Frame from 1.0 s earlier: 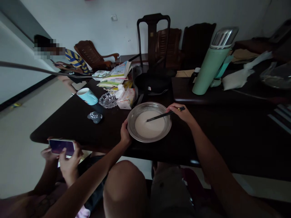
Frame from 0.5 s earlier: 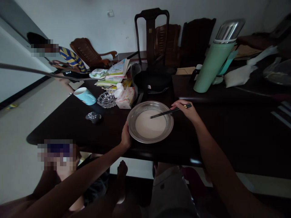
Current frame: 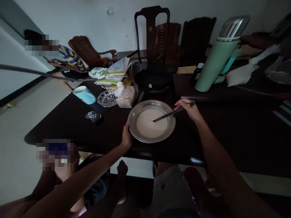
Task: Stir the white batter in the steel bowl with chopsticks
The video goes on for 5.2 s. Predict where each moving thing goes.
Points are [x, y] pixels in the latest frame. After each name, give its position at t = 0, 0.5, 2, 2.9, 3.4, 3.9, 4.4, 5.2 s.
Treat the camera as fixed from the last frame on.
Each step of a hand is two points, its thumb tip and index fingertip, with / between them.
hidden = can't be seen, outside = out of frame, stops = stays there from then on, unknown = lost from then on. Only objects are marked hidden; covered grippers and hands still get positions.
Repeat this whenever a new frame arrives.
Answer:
pair of black chopsticks: [174, 112] [169, 114] [172, 115] [170, 111] [175, 114] [168, 114] [173, 110] [175, 113]

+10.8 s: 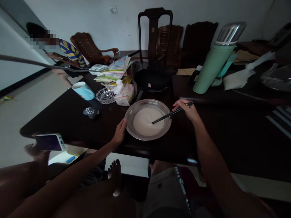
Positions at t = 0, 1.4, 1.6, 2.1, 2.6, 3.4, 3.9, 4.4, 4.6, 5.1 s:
pair of black chopsticks: [172, 113] [173, 111] [166, 115] [167, 112] [172, 113] [172, 115] [166, 115] [172, 111] [166, 115] [172, 112]

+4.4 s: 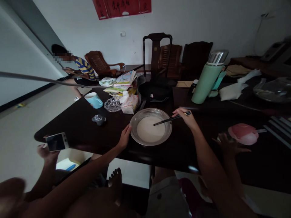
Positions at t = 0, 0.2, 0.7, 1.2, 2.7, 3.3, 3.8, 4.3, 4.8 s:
pair of black chopsticks: [172, 119] [168, 123] [172, 120] [170, 123] [168, 122] [174, 122] [168, 122] [172, 118] [171, 123]

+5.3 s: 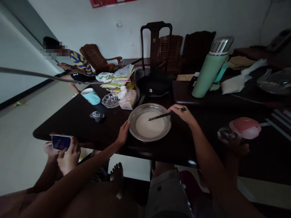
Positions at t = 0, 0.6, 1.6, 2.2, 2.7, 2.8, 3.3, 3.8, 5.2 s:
pair of black chopsticks: [167, 114] [169, 118] [171, 117] [172, 115] [172, 117] [165, 118] [168, 114] [176, 113] [170, 114]
right hand: [172, 107]/[169, 112] [172, 107]/[170, 112] [173, 106]/[170, 111] [173, 106]/[170, 110] [173, 106]/[170, 110] [171, 108]/[168, 112] [171, 107]/[169, 111] [177, 104]/[175, 112] [173, 106]/[169, 110]

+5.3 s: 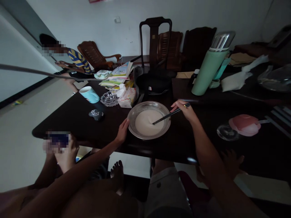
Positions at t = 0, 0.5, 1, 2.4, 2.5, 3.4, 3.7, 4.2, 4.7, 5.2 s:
pair of black chopsticks: [171, 114] [164, 115] [169, 112] [167, 112] [169, 113] [163, 115] [167, 116] [164, 116] [169, 112] [170, 116]
right hand: [173, 103]/[169, 107] [169, 106]/[166, 110] [172, 104]/[168, 108] [170, 105]/[167, 109] [171, 103]/[167, 108] [169, 106]/[166, 111] [171, 105]/[167, 110] [168, 107]/[166, 111] [171, 104]/[168, 108] [171, 105]/[168, 110]

